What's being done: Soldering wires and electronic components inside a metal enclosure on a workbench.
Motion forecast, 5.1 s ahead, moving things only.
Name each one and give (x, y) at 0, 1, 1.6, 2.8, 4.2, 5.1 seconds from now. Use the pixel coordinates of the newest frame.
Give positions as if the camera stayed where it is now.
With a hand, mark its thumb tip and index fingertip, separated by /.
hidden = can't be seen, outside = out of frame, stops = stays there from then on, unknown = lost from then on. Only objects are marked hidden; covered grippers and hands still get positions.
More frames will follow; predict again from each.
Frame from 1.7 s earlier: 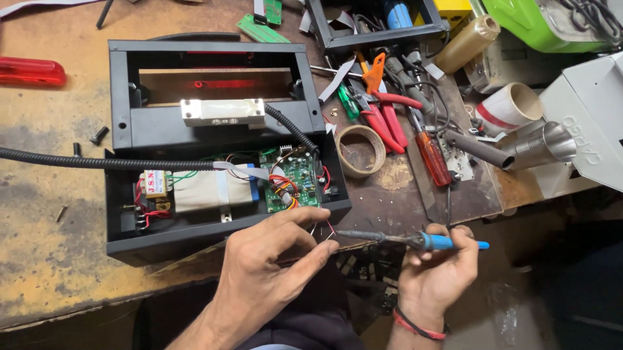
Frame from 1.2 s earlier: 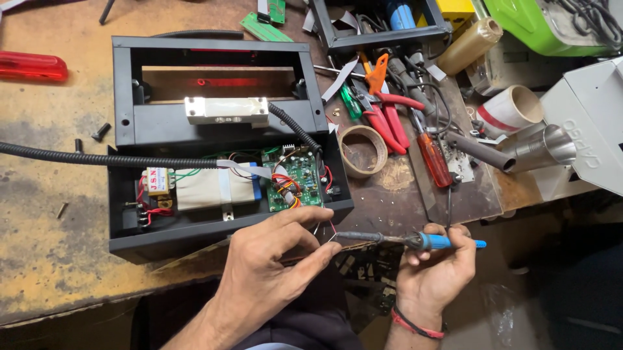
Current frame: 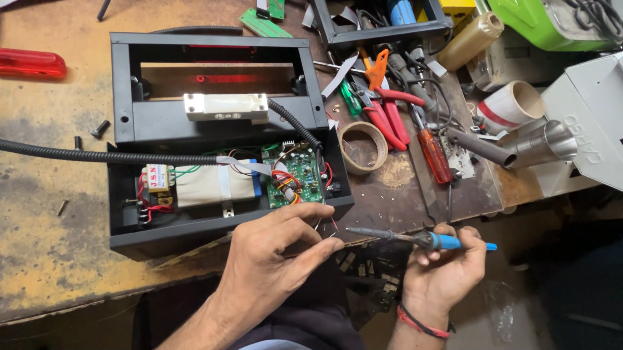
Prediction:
blue-handled soldering iron: (430, 240) (472, 248) (481, 231) (409, 149) (366, 134) (473, 218)
short black sleeved cable with thin colored wires: (321, 173) (330, 161) (330, 161) (333, 168) (318, 161) (314, 161)
left hand: (335, 246)/(313, 243) (351, 271)/(327, 262) (293, 304)/(288, 305) (327, 181)/(350, 164) (316, 174)/(317, 171) (300, 166)/(303, 166)
right hand: (469, 233)/(469, 233) (514, 247)/(500, 253) (525, 235)/(514, 237) (358, 188)/(370, 176) (328, 178)/(335, 165) (530, 220)/(549, 229)

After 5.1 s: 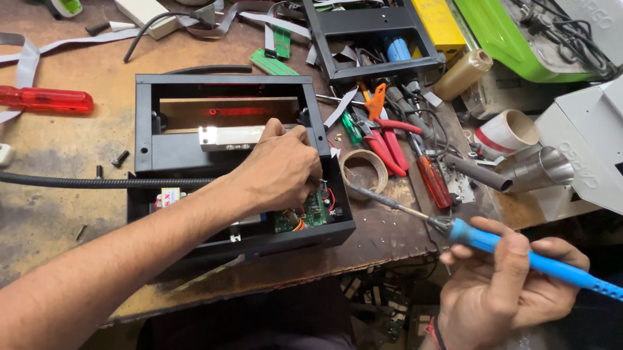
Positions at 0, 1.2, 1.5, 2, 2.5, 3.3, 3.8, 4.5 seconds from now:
blue-handled soldering iron: (467, 234) (408, 230) (400, 231) (388, 227) (380, 227) (451, 250) (446, 243) (442, 244)
left hand: (306, 188)/(309, 188) (297, 183)/(294, 183) (296, 182)/(294, 185) (296, 180)/(292, 184) (297, 181)/(294, 184) stops
right hand: (519, 235)/(538, 243) (438, 221)/(462, 230) (424, 222)/(450, 231) (408, 213)/(434, 224) (399, 214)/(428, 224) (497, 254)/(528, 277) (492, 250)/(512, 273) (485, 252)/(509, 274)

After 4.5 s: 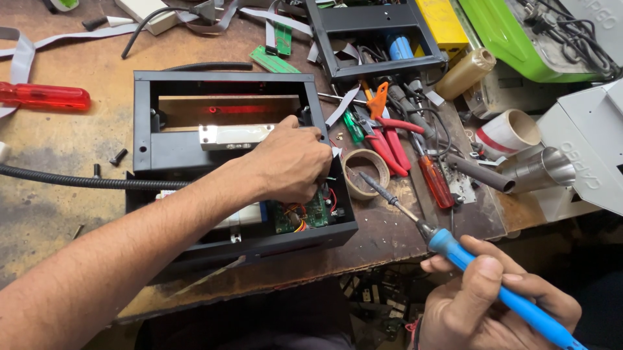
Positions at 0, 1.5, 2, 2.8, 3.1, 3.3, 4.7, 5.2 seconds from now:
blue-handled soldering iron: (449, 247) (466, 258) (467, 259) (401, 236) (395, 233) (393, 227) (442, 222) (383, 158)
left hand: (304, 183)/(299, 183) (309, 197)/(300, 196) (310, 201)/(303, 195) stops
right hand: (493, 256)/(516, 278) (511, 265)/(535, 282) (518, 266)/(541, 283) (427, 222)/(446, 236) (419, 219)/(439, 232) (416, 211)/(436, 222) (470, 232)/(487, 227) (340, 204)/(339, 192)

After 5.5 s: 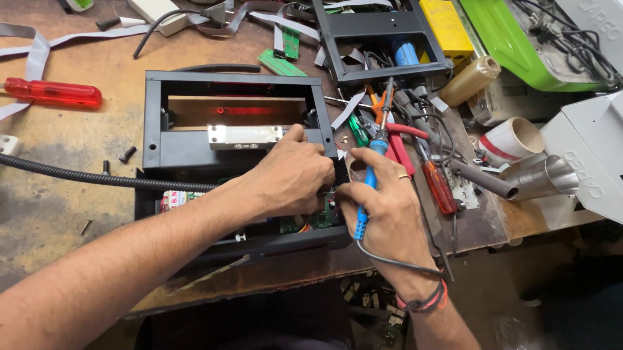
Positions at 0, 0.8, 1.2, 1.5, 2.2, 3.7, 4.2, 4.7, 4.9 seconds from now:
blue-handled soldering iron: (377, 154) (378, 156) (378, 157) (387, 164) (378, 163) (507, 245) (510, 263) (464, 262) (443, 252)
short black sleeved cable with thin colored wires: (327, 190) (321, 184) (321, 186) (324, 190) (330, 190) (313, 195) (315, 195) stops
left hand: (311, 199)/(310, 193) (312, 196)/(317, 190) (319, 199)/(318, 192) (322, 199)/(319, 201) (337, 204)/(337, 193) (316, 208)/(318, 200) (315, 209)/(318, 202) (313, 207)/(306, 202) (313, 209)/(310, 203)
right hand: (343, 203)/(340, 186) (339, 200)/(342, 183) (334, 195)/(342, 184) (338, 206)/(346, 193) (346, 203)/(348, 192) (563, 282)/(560, 271) (571, 283)/(577, 282) (520, 288)/(538, 271) (486, 243)/(513, 259)

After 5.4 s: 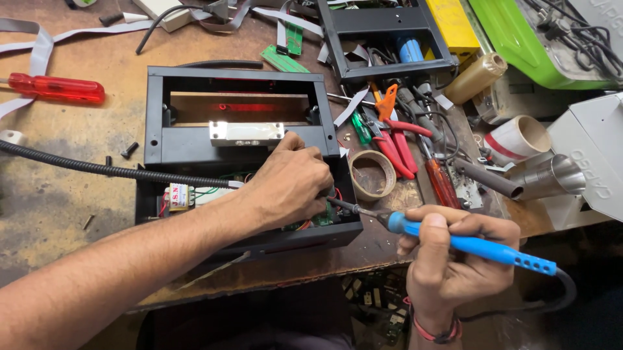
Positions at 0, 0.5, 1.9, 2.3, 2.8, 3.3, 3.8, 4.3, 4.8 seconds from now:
blue-handled soldering iron: (411, 227) (409, 221) (475, 242) (450, 223) (374, 165) (364, 158) (361, 156) (462, 191) (491, 205)
short black sleeved cable with thin colored wires: (323, 192) (325, 191) (325, 192) (325, 191) (328, 192) (321, 189) (318, 187) (315, 191) (311, 187)
left hand: (318, 204)/(311, 197) (319, 206)/(314, 197) (320, 204)/(313, 196) (320, 206)/(313, 197) (321, 204)/(314, 196) (323, 204)/(322, 195) (323, 202)/(331, 196) (321, 208)/(328, 205) (320, 204)/(327, 200)
right hand: (437, 212)/(461, 225) (433, 201)/(456, 213) (528, 250)/(552, 271) (489, 241)/(509, 237) (348, 203)/(348, 188) (339, 202)/(337, 187) (339, 203)/(340, 191) (439, 214)/(444, 194) (507, 222)/(529, 215)

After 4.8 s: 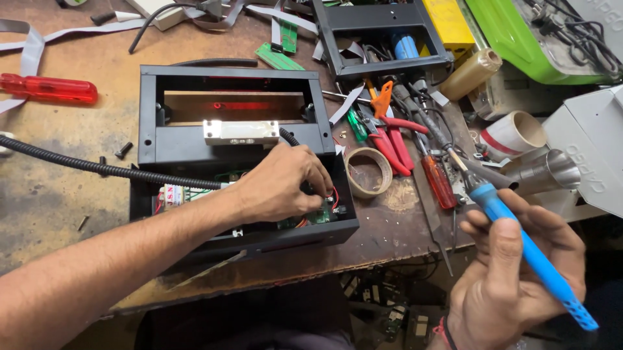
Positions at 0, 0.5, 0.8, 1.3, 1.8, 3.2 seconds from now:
blue-handled soldering iron: (489, 201) (516, 236) (492, 249) (417, 229) (399, 223) (464, 242)
right hand: (504, 218)/(526, 211) (577, 262)/(572, 257) (557, 270)/(580, 271) (463, 214)/(495, 222) (425, 203)/(451, 215) (508, 242)/(493, 264)

